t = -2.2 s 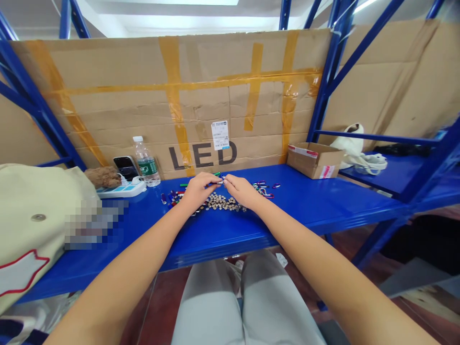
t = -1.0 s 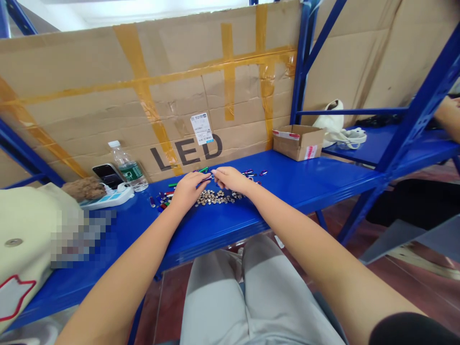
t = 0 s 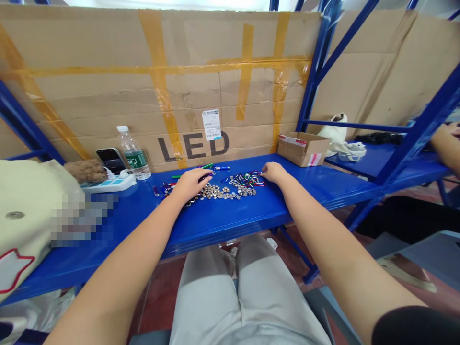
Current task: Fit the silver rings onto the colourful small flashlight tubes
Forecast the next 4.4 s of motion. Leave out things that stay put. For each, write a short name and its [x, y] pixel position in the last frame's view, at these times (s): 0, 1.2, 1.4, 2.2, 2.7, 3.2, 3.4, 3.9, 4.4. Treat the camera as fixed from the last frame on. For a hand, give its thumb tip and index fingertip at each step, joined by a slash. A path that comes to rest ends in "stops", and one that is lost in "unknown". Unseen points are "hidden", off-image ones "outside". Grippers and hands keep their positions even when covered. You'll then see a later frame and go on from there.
blue flashlight tube: [208, 175] [214, 168] [215, 174] [212, 178] [214, 176] [217, 176] stops
left hand: [211, 177]/[214, 173] [212, 172]/[216, 161] [216, 175]/[217, 172] [218, 176]/[214, 183] [218, 179]/[220, 172] [219, 180]/[223, 169] stops
right hand: [261, 175]/[262, 173] [230, 167]/[229, 171] [219, 171]/[223, 180] [219, 182]/[221, 178] [223, 176]/[223, 178] [224, 178]/[224, 175] [223, 179]/[225, 174] [222, 180]/[224, 177] [225, 175]/[222, 177]

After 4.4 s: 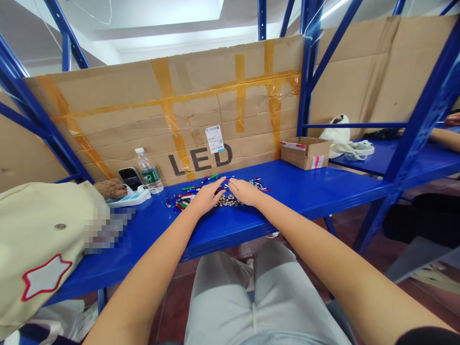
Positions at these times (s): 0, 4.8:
left hand: [224, 191]/[227, 178] [193, 193]/[195, 190]
right hand: [229, 183]/[227, 185] [270, 126]/[250, 126]

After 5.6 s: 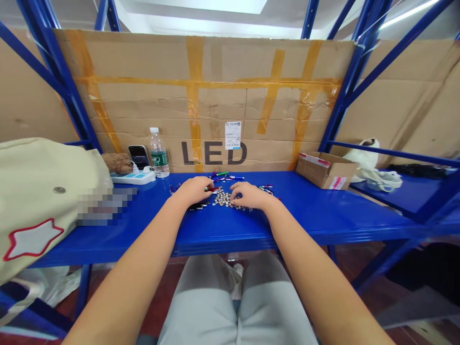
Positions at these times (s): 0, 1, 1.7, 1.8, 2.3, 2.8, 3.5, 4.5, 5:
right hand: [233, 202]/[230, 204] [228, 185]/[222, 184] [226, 204]/[222, 202] [225, 203]/[222, 203] [224, 202]/[221, 203] [223, 187]/[224, 186] [229, 186]/[226, 188] [223, 189]/[223, 189] [227, 184]/[225, 182]

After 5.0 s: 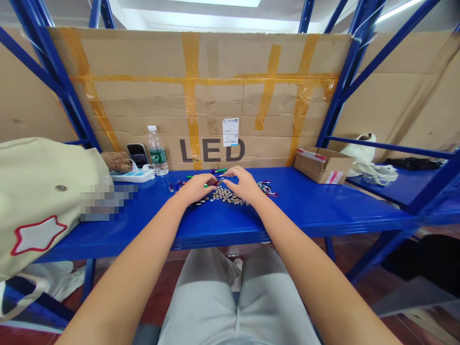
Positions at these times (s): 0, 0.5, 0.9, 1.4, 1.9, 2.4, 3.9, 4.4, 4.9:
red flashlight tube: [213, 181] [200, 175] [207, 178] [212, 183] [215, 182] [221, 179] [225, 176] [219, 180] [218, 180]
left hand: [216, 187]/[217, 185] [203, 177]/[202, 176] [207, 182]/[208, 179] [216, 188]/[217, 186] [217, 188]/[217, 186] [222, 182]/[224, 181] [223, 178]/[225, 177] [219, 183]/[222, 180] [219, 183]/[222, 178]
right hand: [225, 180]/[223, 178] [239, 189]/[238, 190] [245, 202]/[245, 201] [232, 182]/[233, 183] [222, 179]/[222, 181] [229, 173]/[227, 169] [231, 170]/[235, 188] [233, 173]/[235, 183] [235, 205]/[238, 205]

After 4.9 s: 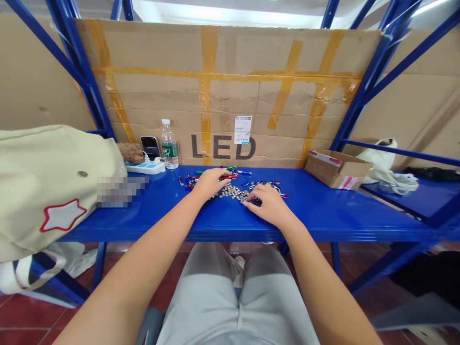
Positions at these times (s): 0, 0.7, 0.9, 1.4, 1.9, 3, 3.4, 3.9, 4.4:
red flashlight tube: [229, 177] [236, 184] [234, 174] [231, 175] [232, 179] [236, 175] [228, 176] [232, 174] [228, 174]
left hand: [229, 180]/[232, 176] [237, 186]/[240, 183] [236, 179]/[237, 175] [235, 176]/[236, 174] [233, 185]/[237, 182] [235, 177]/[237, 177] [234, 177]/[236, 174] stops
right hand: [245, 203]/[247, 203] [252, 172]/[256, 182] [243, 160]/[245, 171] [242, 165]/[245, 173] [238, 172]/[240, 180] stops

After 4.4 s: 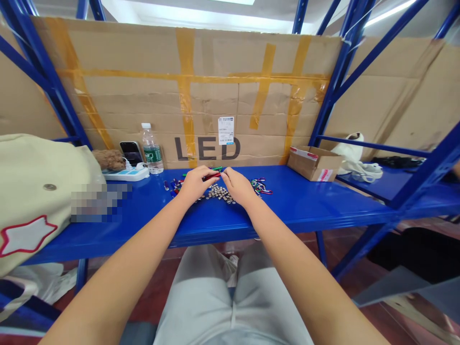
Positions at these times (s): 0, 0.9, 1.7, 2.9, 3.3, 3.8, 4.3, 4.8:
small flashlight end cap with clip: hidden [267, 184] [224, 176] [218, 177] [219, 176] [221, 175] [221, 174] hidden
left hand: [219, 177]/[219, 174] [220, 177]/[220, 174] [222, 178]/[219, 178] [217, 170]/[216, 178] [219, 172]/[213, 180] [222, 182]/[223, 186] [224, 181]/[223, 184] [214, 176]/[214, 175]
right hand: [222, 173]/[225, 181] [265, 182]/[266, 185] [228, 181]/[225, 178] [217, 178]/[218, 182] [218, 181]/[219, 182] [223, 177]/[224, 180] [223, 178]/[225, 179] [233, 173]/[232, 169]

